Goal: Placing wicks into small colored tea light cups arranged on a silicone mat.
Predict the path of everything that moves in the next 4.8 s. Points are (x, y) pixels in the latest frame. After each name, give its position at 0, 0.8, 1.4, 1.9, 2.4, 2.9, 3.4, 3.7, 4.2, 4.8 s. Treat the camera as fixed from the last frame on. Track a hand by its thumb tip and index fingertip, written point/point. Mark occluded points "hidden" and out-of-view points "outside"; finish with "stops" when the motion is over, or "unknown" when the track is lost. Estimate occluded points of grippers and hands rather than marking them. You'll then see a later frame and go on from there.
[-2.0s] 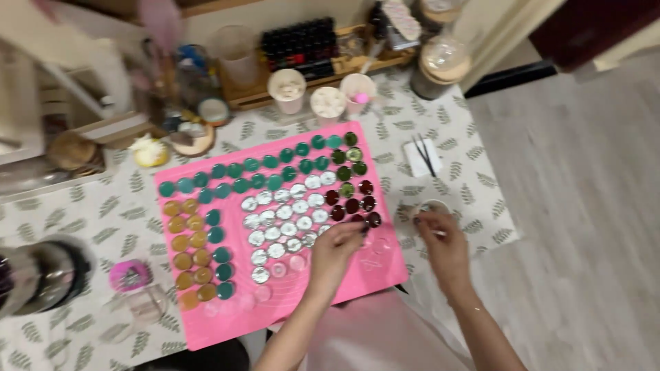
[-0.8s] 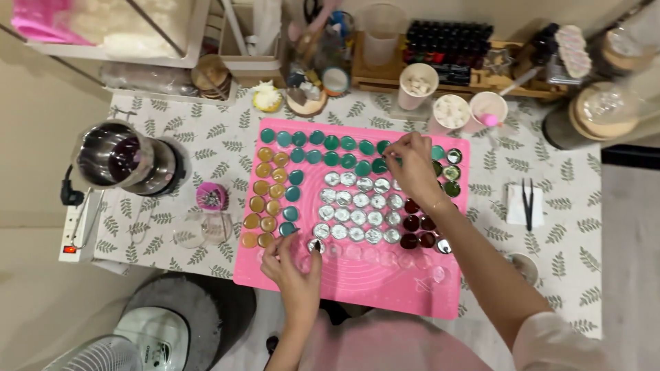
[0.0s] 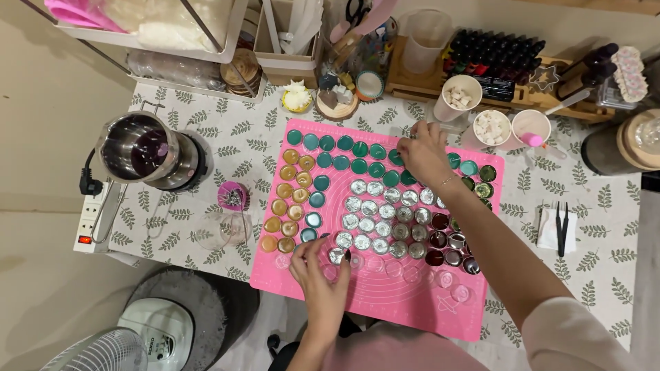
small candle wick with metal tab: hidden hidden hidden hidden hidden hidden hidden (591, 312) (517, 301) (432, 224)
left hand: (347, 261)/(323, 240) (349, 260)/(326, 239) (355, 259)/(337, 238) (402, 262)/(402, 251) (488, 288)/(490, 271) (496, 290)/(500, 273) (494, 292)/(496, 270) (509, 307)/(515, 293) (505, 298)/(514, 305) (384, 273)/(383, 257)
right hand: (403, 154)/(401, 151) (402, 155)/(403, 153) (455, 185)/(459, 176) (586, 310)/(583, 306) (572, 318)/(575, 306) (547, 300)/(551, 296) (561, 302)/(565, 297) (599, 322)/(596, 311) (528, 316)/(528, 303) (436, 229)/(437, 222)

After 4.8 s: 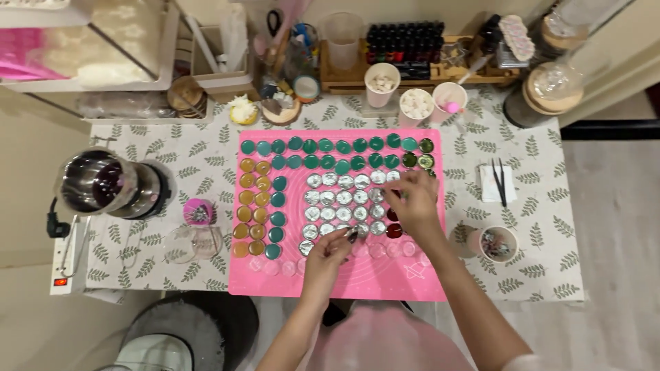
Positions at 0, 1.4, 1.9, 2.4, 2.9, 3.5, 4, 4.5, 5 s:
small candle wick with metal tab: (383, 192) (352, 162) (360, 161) (389, 166) (397, 170) (318, 138) (309, 200) (440, 227) (429, 217)
left hand: (347, 245)/(346, 232) (299, 232)/(299, 220) (297, 232)/(298, 219) (297, 230)/(298, 218) (286, 221)/(288, 211) (241, 231)/(244, 219) (226, 221)/(229, 214) (266, 208)/(269, 204) (280, 218)/(282, 214)
right hand: (386, 195)/(386, 189) (353, 164)/(356, 162) (362, 160)/(363, 159) (391, 168)/(391, 163) (400, 174)/(399, 169) (319, 139)/(318, 135) (314, 204)/(311, 198) (445, 228)/(446, 223) (433, 219)/(435, 212)

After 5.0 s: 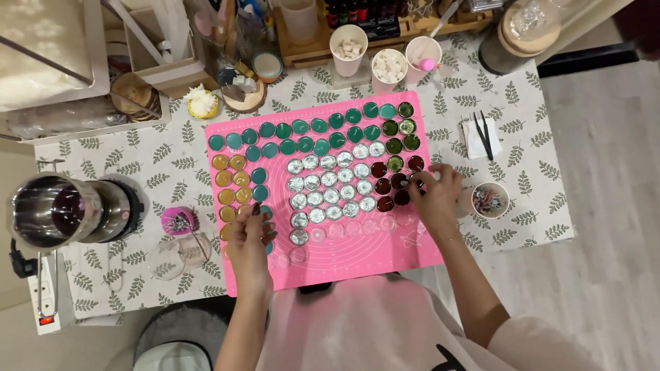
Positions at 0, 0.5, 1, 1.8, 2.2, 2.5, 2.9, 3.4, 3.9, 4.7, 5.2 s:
black tweezers: (484, 136) (484, 136) (484, 136) (484, 136) (484, 136) (484, 136) (484, 136) (484, 136) (484, 136) (484, 128) (518, 136)
left hand: (255, 215)/(256, 210) (266, 218)/(268, 213) (276, 215)/(274, 204) (287, 205)/(289, 201) (247, 232)/(247, 229) (213, 265)/(209, 256) (187, 287)/(184, 275) (155, 292)/(153, 280) (138, 220)/(135, 207) (462, 177)/(454, 161) (475, 133)/(459, 117)
right hand: (413, 186)/(414, 179) (407, 183)/(409, 177) (423, 182)/(424, 177) (529, 216)/(532, 212) (432, 228)/(431, 221) (424, 228)/(423, 222) (383, 211)/(381, 204) (339, 217)/(336, 211) (398, 194)/(393, 184) (496, 133)/(486, 133) (534, 146)/(520, 142)

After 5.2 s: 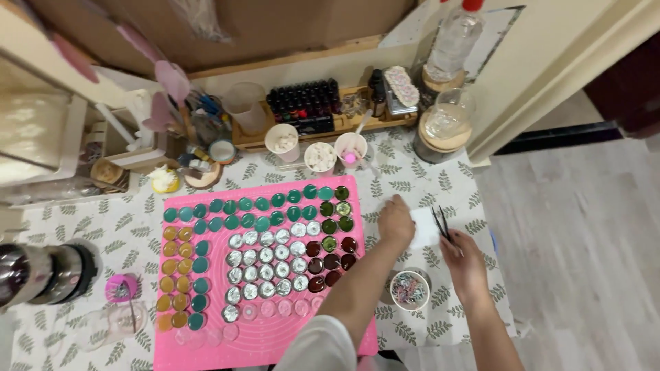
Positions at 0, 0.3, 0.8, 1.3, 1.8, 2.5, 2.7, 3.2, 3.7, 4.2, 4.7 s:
black tweezers: (442, 226) (440, 230) (413, 246) stops
white paper tissue: (423, 227) (395, 199) (236, 316) (118, 320) (93, 326) outside outside outside outside outside (91, 366)
left hand: (410, 218)/(397, 202) (394, 216)/(392, 209) (223, 305)/(243, 302) (106, 319)/(122, 314) (71, 326)/(82, 316) outside/(98, 360) outside/(93, 366) outside/(79, 366) (68, 368)/(77, 362) (37, 367)/(66, 357) (79, 362)/(99, 343)
right hand: (460, 236)/(451, 230) (450, 242)/(445, 226) (243, 333)/(243, 302) (105, 331)/(122, 297) (104, 326)/(118, 315) outside/(132, 366) outside (109, 368)/(118, 357) outside/(122, 368) (99, 368)/(105, 358) (92, 369)/(97, 353)

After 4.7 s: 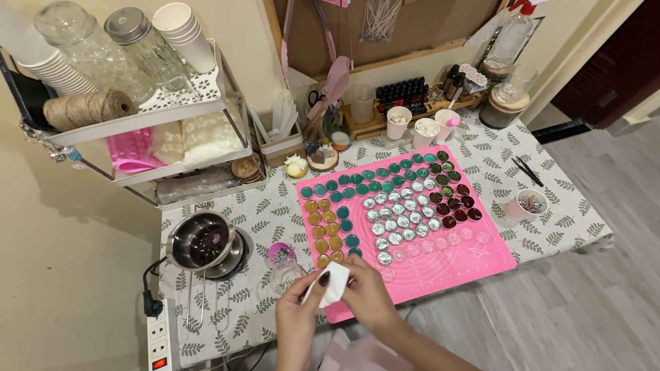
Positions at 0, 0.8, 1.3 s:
white paper tissue: (330, 284) (324, 278) (326, 270)
left hand: (321, 281)/(324, 272) (314, 278)/(323, 275) (337, 282)/(315, 245)
right hand: (332, 286)/(328, 276) (332, 281)/(330, 270) (341, 264)/(336, 260)

